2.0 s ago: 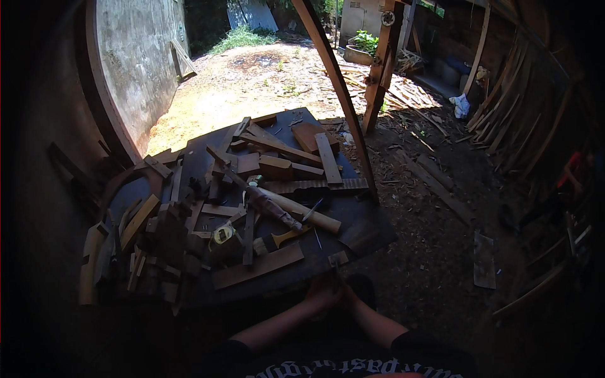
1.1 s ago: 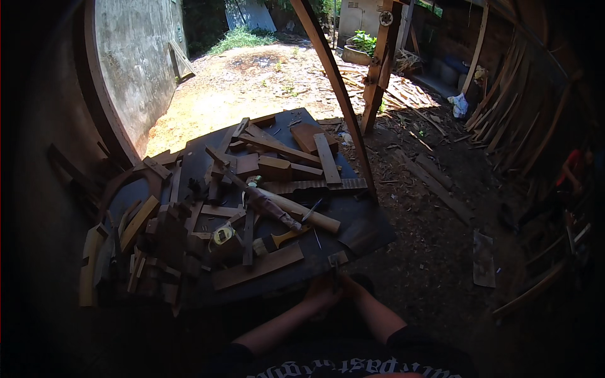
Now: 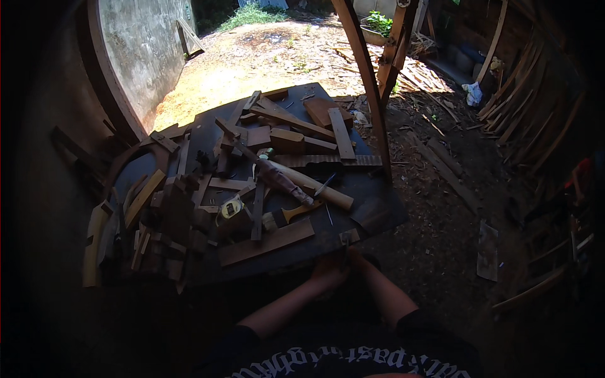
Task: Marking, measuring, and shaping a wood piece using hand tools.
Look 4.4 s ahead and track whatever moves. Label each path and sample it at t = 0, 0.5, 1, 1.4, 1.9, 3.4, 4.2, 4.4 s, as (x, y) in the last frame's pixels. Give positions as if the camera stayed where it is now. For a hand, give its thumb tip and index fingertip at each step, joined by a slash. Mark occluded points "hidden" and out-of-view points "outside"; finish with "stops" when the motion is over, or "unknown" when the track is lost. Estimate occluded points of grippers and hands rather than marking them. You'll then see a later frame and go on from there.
left hand: (346, 269)/(342, 251) (346, 268)/(340, 248) (342, 268)/(338, 245) (341, 269)/(339, 249) (342, 270)/(338, 250) (349, 253)/(347, 242) (345, 264)/(346, 254) (347, 268)/(350, 259)
right hand: (335, 251)/(330, 255) (337, 260)/(331, 251) (335, 266)/(334, 255) (333, 266)/(327, 259) (337, 264)/(333, 259) (326, 268)/(330, 273) (332, 265)/(334, 270) (331, 264)/(332, 266)

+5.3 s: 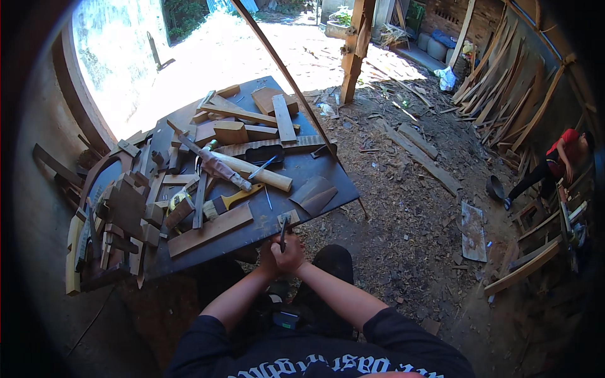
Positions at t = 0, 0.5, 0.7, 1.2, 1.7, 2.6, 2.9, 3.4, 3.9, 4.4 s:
saw blade with cloth-wrapped handle: (211, 163) (211, 163) (211, 163) (211, 163) (211, 163) (211, 163) (211, 163) (220, 170) (222, 158) (279, 209)
left hand: (294, 248)/(294, 246) (284, 258)/(281, 238) (273, 272)/(274, 261) (266, 234)/(258, 235) (232, 160)/(230, 159) (180, 169)/(179, 169) (190, 176)/(189, 175) (218, 177)/(221, 170) (217, 164)/(221, 156) (264, 229)/(270, 210)
right hand: (271, 244)/(276, 249) (323, 274)/(324, 258) (329, 274)/(331, 263) (378, 281)/(381, 274) (407, 305)/(402, 307) (398, 270)/(400, 277) (397, 270)/(399, 278) (390, 273)/(390, 279) (392, 274)/(392, 281) (384, 278)/(385, 287)

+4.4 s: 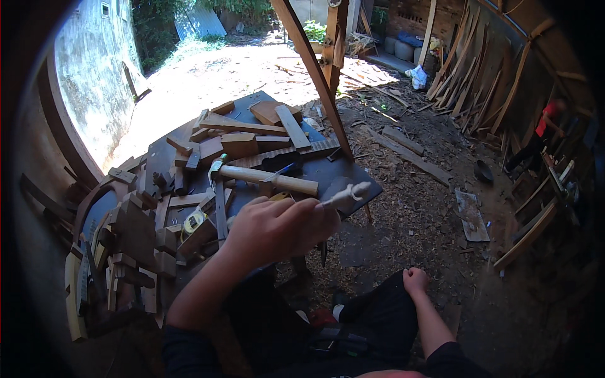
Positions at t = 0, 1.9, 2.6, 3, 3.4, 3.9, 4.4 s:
saw blade with cloth-wrapped handle: (323, 207) (343, 290) (352, 291) (351, 291) (345, 300) (348, 299) (343, 303)
left hand: (307, 232)/(314, 209) (346, 270)/(341, 290) (329, 300)/(344, 303) (343, 302)/(344, 299) (338, 310)/(340, 301) (335, 310)/(330, 302) (333, 313)/(331, 305)
right hand: (404, 270)/(407, 278) (387, 253)/(385, 251) (389, 257)/(388, 255) (387, 260)/(389, 256) (346, 304)/(345, 294) (357, 300)/(360, 294) (345, 304)/(346, 296)

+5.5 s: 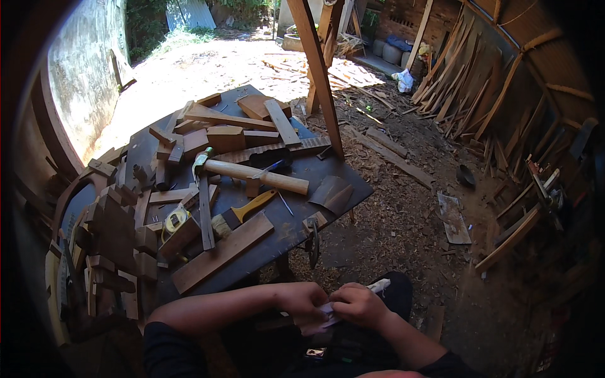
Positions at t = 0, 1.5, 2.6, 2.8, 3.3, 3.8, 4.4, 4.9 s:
saw blade with cloth-wrapped handle: (328, 308) (327, 304) (330, 300) (332, 307) (326, 308) (337, 299) (333, 306) (335, 309)
left hand: (324, 318)/(319, 317) (322, 314)/(318, 314) (322, 309)/(313, 308) (315, 315)/(311, 310) (316, 313)/(309, 306) (310, 304)/(312, 297) (311, 305)/(313, 299) (320, 308)/(316, 302)
right hand: (336, 311)/(335, 307) (335, 310)/(331, 305) (329, 309)/(329, 294) (334, 313)/(333, 302) (330, 315)/(332, 309) (359, 316)/(350, 294) (355, 327)/(346, 298) (349, 327)/(340, 299)

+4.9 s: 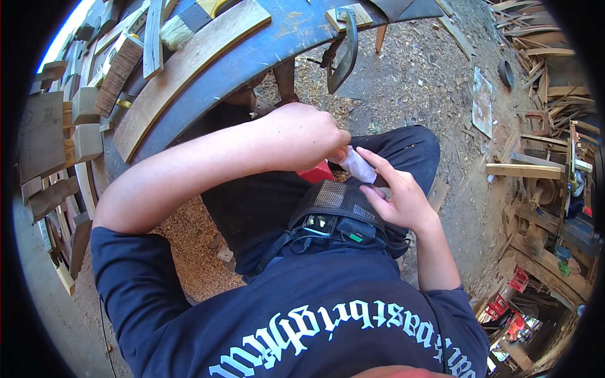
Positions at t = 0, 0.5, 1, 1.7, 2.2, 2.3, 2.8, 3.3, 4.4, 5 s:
saw blade with cloth-wrapped handle: (354, 162) (346, 170) (357, 157) (429, 103) (383, 53) (379, 47) (389, 66) (390, 57) (385, 50) (397, 66)
left hand: (333, 156)/(328, 146) (329, 167)/(330, 156) (338, 155)/(338, 139) (335, 12)/outside (333, 34)/(342, 10) (335, 35)/(343, 11) (339, 37)/(349, 12) (344, 34)/(354, 9) (333, 36)/(342, 11) (345, 37)/(354, 10)
right hand: (366, 191)/(363, 149) (348, 189)/(352, 159) (367, 176)/(365, 160) (414, 135)/(434, 95) (390, 95)/(396, 44) (390, 87)/(392, 36) (395, 102)/(399, 51) (393, 93)/(398, 48) (385, 87)/(388, 69) (393, 109)/(395, 82)

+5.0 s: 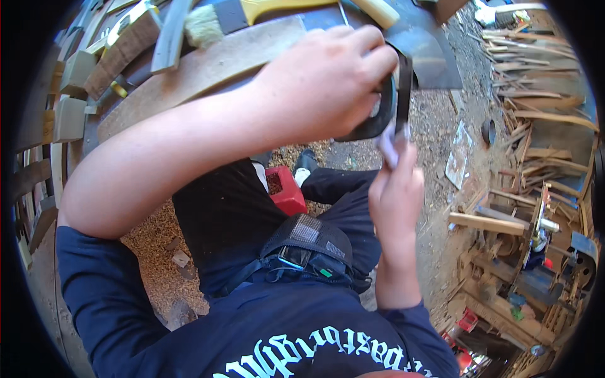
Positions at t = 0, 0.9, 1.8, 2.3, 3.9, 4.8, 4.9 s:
saw blade with cloth-wrapped handle: (400, 126) (396, 130) (389, 89) (394, 135) (390, 110) (389, 110) (385, 127)
right hand: (384, 165)/(395, 141) (383, 166)/(396, 141) (374, 129)/(389, 103) (381, 167)/(396, 146) (381, 153)/(395, 130) (370, 138)/(387, 111) (370, 146)/(385, 121)

